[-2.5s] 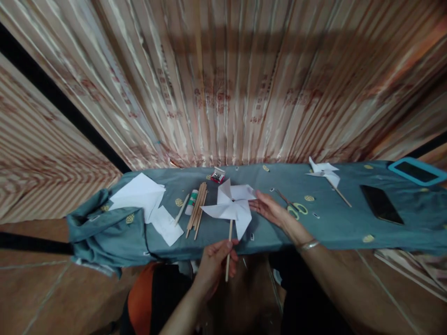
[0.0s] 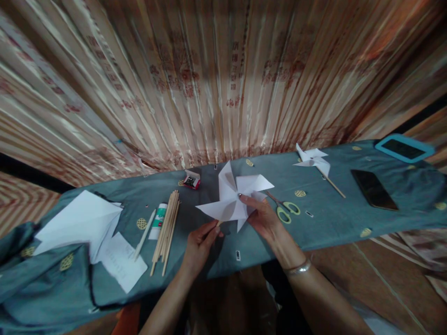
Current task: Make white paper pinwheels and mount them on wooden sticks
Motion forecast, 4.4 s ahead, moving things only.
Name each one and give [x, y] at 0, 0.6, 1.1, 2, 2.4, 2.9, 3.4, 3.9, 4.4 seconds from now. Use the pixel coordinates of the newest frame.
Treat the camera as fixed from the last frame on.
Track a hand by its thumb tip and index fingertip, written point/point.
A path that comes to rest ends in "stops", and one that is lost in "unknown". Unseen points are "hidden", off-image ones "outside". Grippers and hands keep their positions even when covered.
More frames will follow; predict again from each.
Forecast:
white paper pinwheel: [237, 195] [236, 197] [232, 201] [215, 223] [214, 225] [212, 227] [210, 222] [212, 218] [213, 217]
small metal thumbtack: [238, 195] [238, 196] [233, 200] [217, 222] [216, 227] [213, 228] [212, 226] [217, 223] hidden
left hand: [222, 228]/[224, 225] [220, 227]/[223, 225] [219, 231]/[221, 243] [214, 231]/[212, 216] [220, 234]/[214, 223] [214, 234]/[209, 224] [215, 229]/[210, 220] [218, 225]/[214, 218] [219, 225]/[217, 218]
right hand: [240, 196]/[240, 190] [239, 196]/[240, 193] [233, 201]/[235, 196] [218, 225]/[221, 221] [216, 230]/[219, 226] [220, 234]/[221, 222] [219, 229]/[214, 228] [220, 223]/[218, 223] [221, 223]/[221, 224]

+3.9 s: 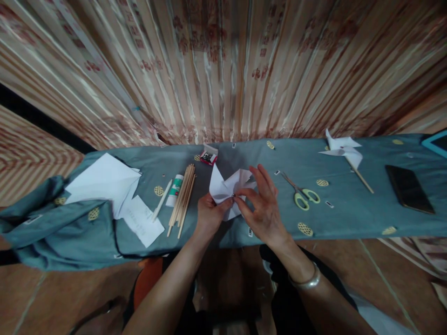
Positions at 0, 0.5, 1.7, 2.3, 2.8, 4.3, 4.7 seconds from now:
white paper pinwheel: [230, 192] [230, 191] [220, 185] [229, 190] [225, 189] [231, 194] [232, 196]
left hand: [235, 199]/[231, 192] [236, 199]/[233, 192] [226, 190]/[219, 181] [233, 194]/[229, 185] [231, 194]/[227, 188] [235, 201]/[232, 195] [235, 202]/[233, 197]
right hand: [238, 197]/[235, 197] [239, 197]/[238, 199] [262, 194]/[262, 196] [248, 187]/[251, 187] [241, 199]/[239, 197] [237, 198]/[245, 203] [237, 199]/[245, 203]

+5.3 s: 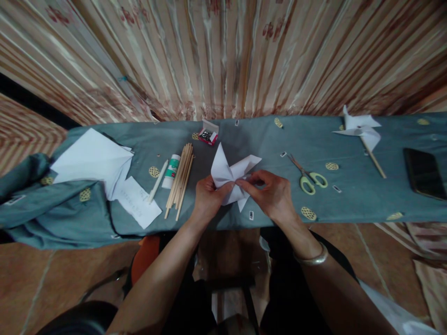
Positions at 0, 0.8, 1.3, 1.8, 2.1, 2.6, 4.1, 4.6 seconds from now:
white paper pinwheel: [233, 178] [211, 162] [211, 162] [212, 163] [215, 165] [221, 168] [225, 173] [226, 174]
left hand: [236, 183]/[233, 179] [214, 167]/[208, 161] [214, 168]/[208, 160] [214, 167]/[209, 159] [217, 169]/[212, 158] [222, 172]/[218, 167] [230, 180]/[227, 175] [230, 181]/[228, 176]
right hand: [239, 182]/[247, 186] [259, 179]/[253, 178] [249, 186]/[244, 188] [255, 191]/[250, 191] [250, 191]/[250, 194] [253, 184]/[251, 185] [235, 183]/[234, 184] [235, 184]/[235, 185]

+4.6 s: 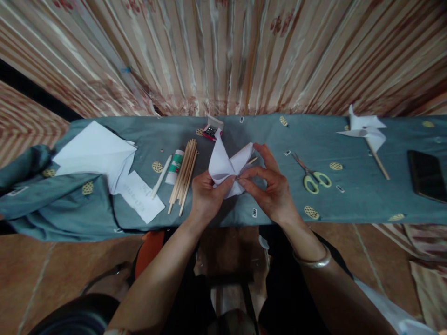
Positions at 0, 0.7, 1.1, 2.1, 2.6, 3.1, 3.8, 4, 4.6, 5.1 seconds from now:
right hand: [240, 180]/[241, 181] [239, 178]/[239, 178] [241, 175]/[256, 150] [242, 181]/[241, 172] [241, 179]/[240, 173] stops

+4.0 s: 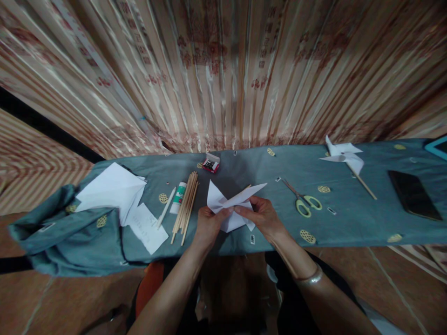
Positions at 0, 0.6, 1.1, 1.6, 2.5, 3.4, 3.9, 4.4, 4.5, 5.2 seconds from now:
white paper pinwheel: [233, 205] [233, 206] [234, 206] [232, 207] [233, 206] [275, 174] [246, 221] [250, 230] [252, 229] [268, 225]
wooden stick: [244, 190] [244, 190] [244, 190] [244, 190] [244, 190] [244, 190] [227, 198] [244, 202] [246, 203] [262, 207]
left hand: [236, 208]/[232, 202] [235, 209]/[233, 204] [235, 208]/[232, 203] [237, 210]/[233, 203] [236, 210]/[232, 204] [219, 201]/[219, 196] [234, 197]/[237, 197] [245, 210]/[240, 209] [245, 212]/[242, 211] [249, 217]/[243, 222]
right hand: [234, 209]/[234, 204] [234, 209]/[234, 205] [234, 209]/[234, 204] [236, 209]/[235, 205] [237, 208]/[237, 208] [276, 178]/[278, 177] [254, 220]/[252, 216] [258, 221]/[251, 223] [260, 223]/[255, 220] [273, 221]/[275, 209]

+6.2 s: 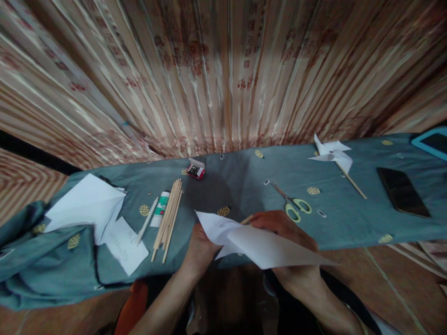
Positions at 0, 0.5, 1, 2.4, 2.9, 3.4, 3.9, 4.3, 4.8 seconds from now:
white paper pinwheel: [246, 240] [247, 236] [245, 230] [227, 260] [226, 257] [226, 254] [225, 252] [225, 257] [225, 258]
wooden stick: [245, 221] [249, 219] [252, 219] outside [220, 334] [223, 330] [219, 328] outside outside
left hand: [241, 235]/[232, 234] [241, 240]/[232, 231] [243, 240]/[231, 236] [232, 302]/[222, 288] [233, 287]/[225, 282] [235, 282]/[226, 281] [233, 282]/[225, 280] [230, 326]/[224, 302] [224, 330]/[223, 309]
right hand: [256, 239]/[252, 230] [259, 232]/[254, 227] [255, 230]/[253, 224] [230, 256]/[233, 251] [230, 253]/[233, 248] [225, 260]/[225, 242] [229, 257]/[227, 241] [225, 249]/[228, 242] [229, 254]/[229, 243]

